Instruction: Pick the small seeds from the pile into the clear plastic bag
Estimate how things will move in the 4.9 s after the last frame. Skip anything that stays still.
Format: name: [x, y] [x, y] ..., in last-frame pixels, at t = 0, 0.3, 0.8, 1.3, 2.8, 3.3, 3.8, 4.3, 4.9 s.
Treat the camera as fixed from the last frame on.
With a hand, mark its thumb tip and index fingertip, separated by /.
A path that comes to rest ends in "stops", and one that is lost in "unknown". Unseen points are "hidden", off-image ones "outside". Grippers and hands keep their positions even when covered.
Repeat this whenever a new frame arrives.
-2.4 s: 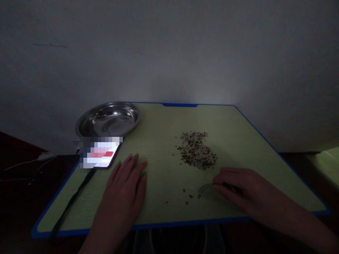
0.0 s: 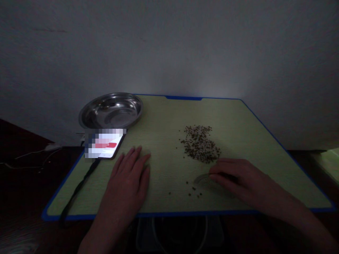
clear plastic protractor: [209, 183] [205, 178] [205, 180] [203, 177] [185, 198] [178, 184] [179, 205] [193, 204] [208, 188]
right hand: [212, 177]/[212, 183] [207, 172]/[207, 178] [206, 173]/[207, 179] [203, 169]/[202, 174] [183, 186]/[185, 191] [177, 175]/[179, 179] [177, 195]/[179, 201] [193, 196]/[197, 203] [208, 177]/[209, 185]

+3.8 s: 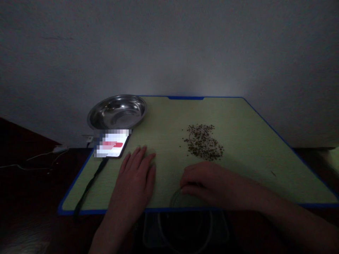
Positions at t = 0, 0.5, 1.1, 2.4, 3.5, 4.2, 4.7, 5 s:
clear plastic protractor: [184, 200] [197, 199] [212, 184] [242, 151] [194, 119] [179, 139] [218, 121] [200, 121]
pile of mixed dark and white seeds: [203, 143] [203, 143] [203, 143] [203, 143] [203, 143] [199, 150] [198, 146] [198, 146]
left hand: [154, 168]/[156, 156] [154, 168]/[155, 156] [153, 167]/[155, 155] [150, 168]/[152, 155] [147, 168]/[150, 154] [151, 169]/[153, 155] stops
right hand: [183, 191]/[184, 196] [198, 191]/[202, 198] [212, 173]/[213, 181] [247, 142]/[244, 151] [192, 116]/[192, 113] [177, 131]/[176, 133] [215, 116]/[215, 114] [197, 118]/[196, 114]

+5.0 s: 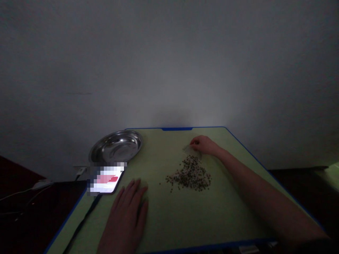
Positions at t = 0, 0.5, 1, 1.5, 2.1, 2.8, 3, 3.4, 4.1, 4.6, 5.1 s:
clear plastic protractor: [192, 150] [168, 173] [182, 164] [198, 186] [193, 189] [186, 195] [188, 190] [186, 188] [182, 194] [179, 198] [171, 203]
pile of mixed dark and white seeds: [191, 176] [190, 181] [189, 183] [187, 183] [185, 181] [182, 180] [183, 181] [182, 183] [178, 180] [175, 181] [185, 182]
right hand: [189, 147]/[188, 143] [165, 167]/[164, 167] [182, 160]/[181, 162] [196, 179]/[193, 182] [189, 182]/[189, 186] [183, 186]/[182, 190] [184, 182]/[182, 186] [182, 179]/[180, 183] [179, 187]/[176, 189] [177, 190]/[173, 192] [171, 193]/[168, 195]

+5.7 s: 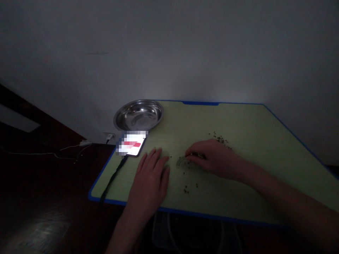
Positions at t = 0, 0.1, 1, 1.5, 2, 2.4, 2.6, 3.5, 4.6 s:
clear plastic protractor: [188, 164] [188, 169] [195, 200] [210, 182] [167, 148] [170, 162] [177, 174] [224, 182] [221, 187]
left hand: [168, 169]/[170, 159] [168, 169]/[170, 159] [168, 169]/[170, 158] [168, 169]/[170, 159] [152, 164]/[152, 151] [153, 164]/[151, 152] [154, 165]/[152, 152] [162, 166]/[162, 155] [164, 167]/[163, 156]
right hand: [188, 159]/[185, 160] [188, 162]/[185, 163] [191, 190]/[189, 193] [207, 171]/[205, 177] [170, 140]/[170, 143] [167, 153]/[162, 155] [174, 165]/[169, 167] [224, 175]/[218, 176] [220, 178]/[214, 180]

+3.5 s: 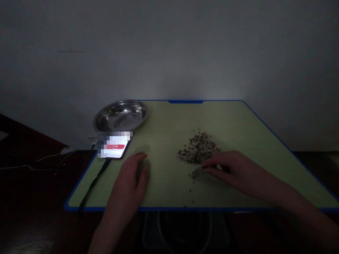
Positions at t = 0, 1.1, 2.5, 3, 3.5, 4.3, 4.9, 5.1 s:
clear plastic protractor: [207, 176] [204, 181] [240, 162] [231, 168] [231, 169] [224, 180] [216, 184] [209, 190]
right hand: [206, 169]/[201, 171] [203, 172]/[198, 175] [236, 153]/[233, 157] [230, 158]/[224, 160] [228, 157]/[223, 160] [221, 167]/[216, 170] [211, 172]/[208, 177] [206, 177]/[203, 181]

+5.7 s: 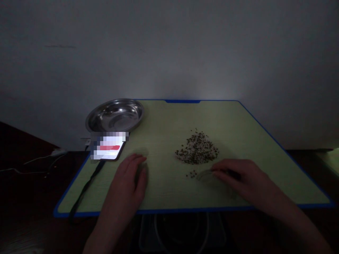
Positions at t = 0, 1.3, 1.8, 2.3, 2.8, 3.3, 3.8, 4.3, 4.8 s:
clear plastic protractor: [215, 181] [211, 177] [207, 190] [208, 185] [196, 199] [207, 181] [208, 186] [192, 196] [207, 184]
right hand: [213, 172]/[209, 177] [211, 167]/[209, 174] [210, 181]/[208, 189] [208, 177]/[206, 184] [198, 185]/[195, 191] [209, 171]/[206, 178] [209, 177]/[206, 184] [191, 186]/[187, 191] [207, 175]/[206, 183]

